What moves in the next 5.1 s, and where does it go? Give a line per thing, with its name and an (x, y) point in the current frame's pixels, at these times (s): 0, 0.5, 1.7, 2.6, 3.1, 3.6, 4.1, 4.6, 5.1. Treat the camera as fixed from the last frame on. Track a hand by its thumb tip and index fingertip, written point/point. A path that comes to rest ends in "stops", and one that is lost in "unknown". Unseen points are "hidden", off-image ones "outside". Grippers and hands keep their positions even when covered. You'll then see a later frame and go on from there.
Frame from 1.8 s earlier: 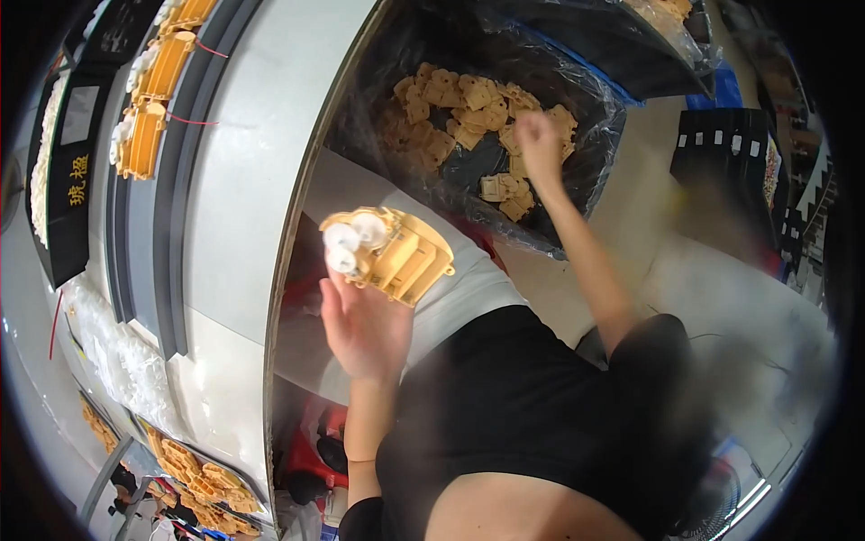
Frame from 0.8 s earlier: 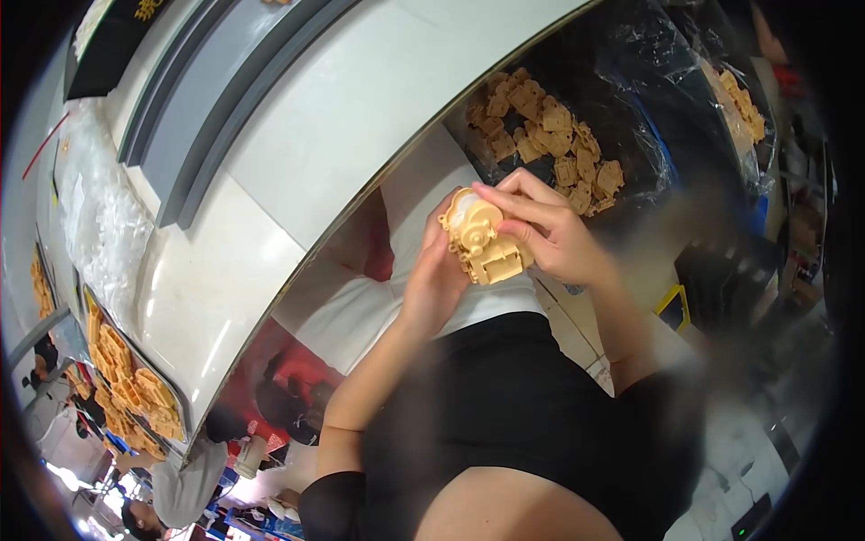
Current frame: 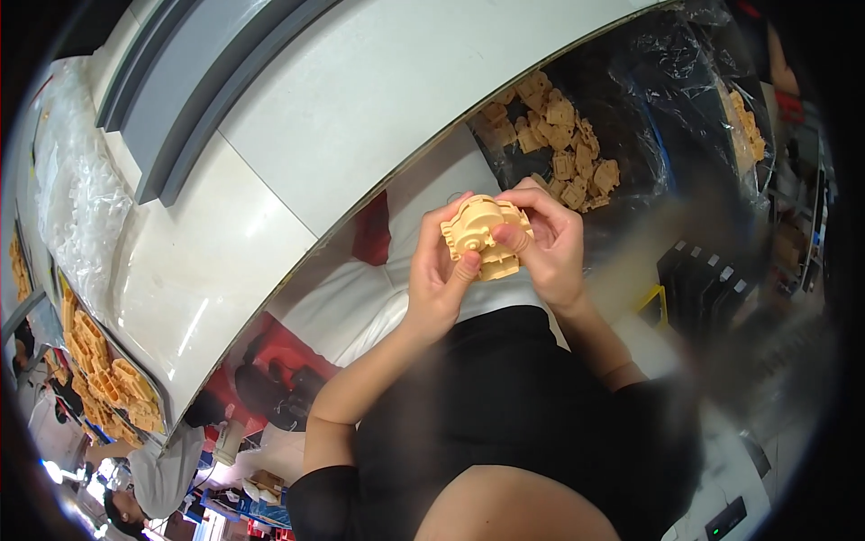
tan plastic housing with white gears: (482, 241) (483, 242) (476, 243) (421, 261) (414, 253) (169, 535) (140, 399) (143, 419) (143, 419)
tan plastic gearbox cover: (487, 237) (487, 239) (480, 239) (424, 257) (415, 249) (167, 532) (139, 396) (144, 417) (144, 417)
left hand: (475, 250)/(461, 198) (445, 235)/(462, 195) (446, 251)/(431, 205) (383, 293)/(372, 233) (342, 267)/(376, 240) (153, 463)/(146, 450) (128, 388)/(122, 377) (126, 403)/(116, 395) (178, 438)/(136, 314)
right hand: (494, 230)/(491, 204) (490, 229)/(489, 191) (476, 229)/(467, 200) (447, 266)/(437, 219) (417, 308)/(388, 295) (322, 349)/(273, 363) (381, 242)/(340, 236) outside outside

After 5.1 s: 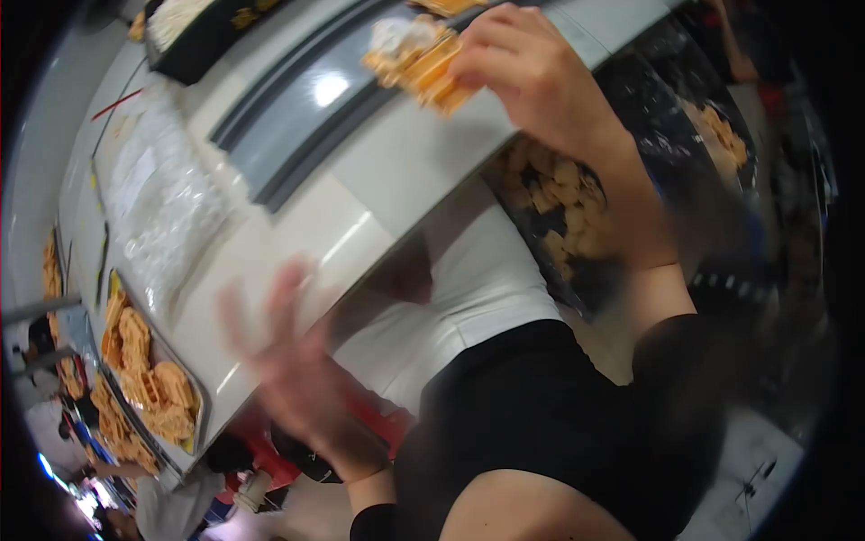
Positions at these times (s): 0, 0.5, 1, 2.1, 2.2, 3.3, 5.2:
tan plastic housing with white gears: (422, 64) (555, 220) (523, 211) (515, 222) (514, 222) (515, 232) (100, 390)
tan plastic gearbox cover: hidden hidden hidden (518, 233) (518, 233) (517, 250) (98, 390)
left hand: (253, 371)/(225, 284) (495, 216)/(516, 207) (475, 214)/(490, 206) (496, 232)/(486, 214) (497, 231)/(486, 214) (501, 238)/(501, 223) (100, 343)/(99, 343)
right hand: (475, 85)/(465, 67) (616, 209)/(613, 206) (555, 253)/(556, 240) (537, 242)/(539, 248) (537, 243)/(538, 247) (519, 241)/(517, 226) (482, 76)/(473, 66)

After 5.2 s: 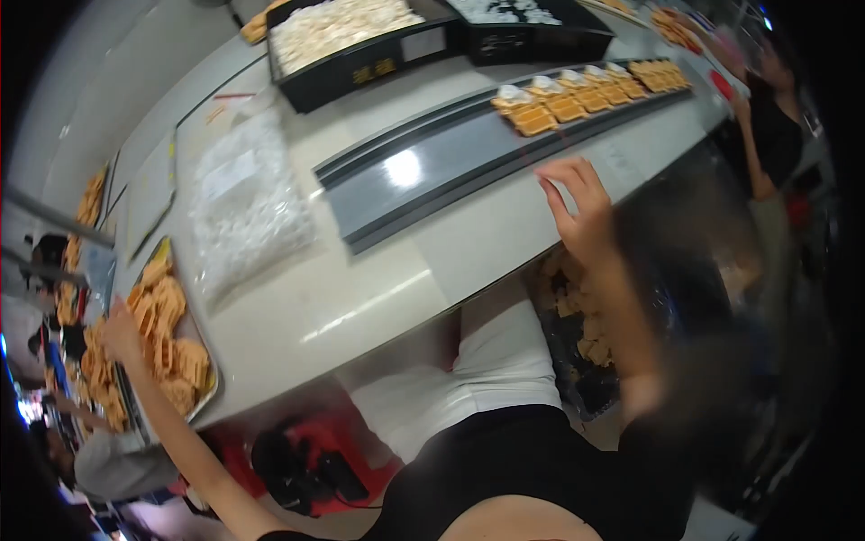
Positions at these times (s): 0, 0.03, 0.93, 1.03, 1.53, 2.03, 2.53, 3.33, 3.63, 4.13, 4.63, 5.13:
tan plastic housing with white gears: (524, 111) (524, 111) (565, 202) (574, 249) (548, 329) (546, 329) (543, 322) (535, 306) (532, 305) (533, 309) (532, 312) (540, 323)
tan plastic gearbox cover: hidden hidden hidden hidden hidden hidden (603, 327) (546, 317) (545, 325) (542, 315) (541, 318) (544, 325)
left hand: (122, 298)/(119, 297) (118, 297)/(115, 297) (529, 234)/(512, 198) (550, 252)/(540, 220) (528, 315)/(537, 305) (530, 316)/(535, 309) (530, 318)/(528, 302) (520, 313)/(523, 297) (511, 309)/(517, 293) (524, 312)/(519, 297) (525, 313)/(516, 300) (534, 326)/(528, 309)
right hand: (544, 194)/(540, 186) (550, 174)/(547, 164) (585, 231)/(586, 221) (592, 284)/(595, 273) (601, 336)/(610, 330) (607, 340)/(616, 332) (617, 312)/(621, 300) (549, 334)/(559, 297) (561, 329)/(563, 313) (562, 312)/(568, 303) (560, 317)/(565, 310) (548, 312)/(546, 302)

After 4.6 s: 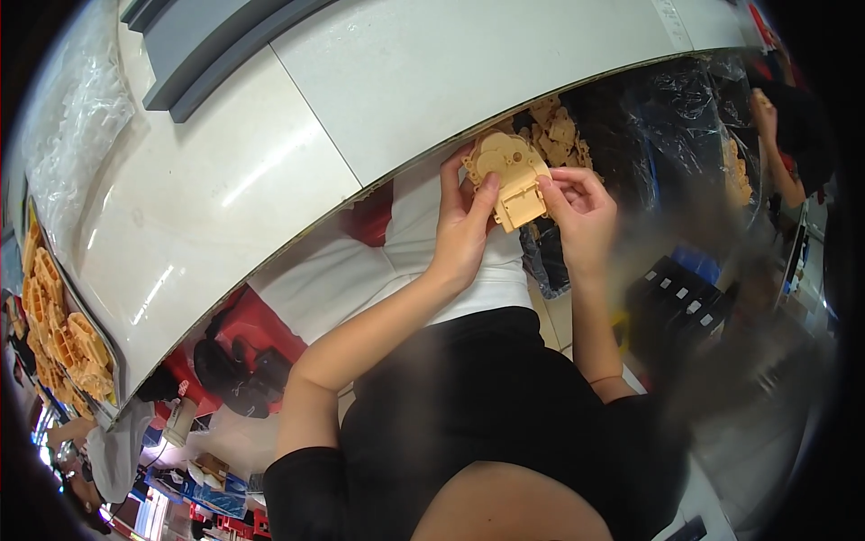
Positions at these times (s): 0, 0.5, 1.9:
tan plastic housing with white gears: (501, 173) (513, 196) (512, 215)
tan plastic gearbox cover: (511, 180) (517, 194) (516, 213)
left hand: (489, 172)/(473, 148) (503, 196)/(492, 165) (508, 202)/(496, 177)
right hand: (540, 183)/(547, 173) (525, 177)/(522, 158) (523, 185)/(520, 173)

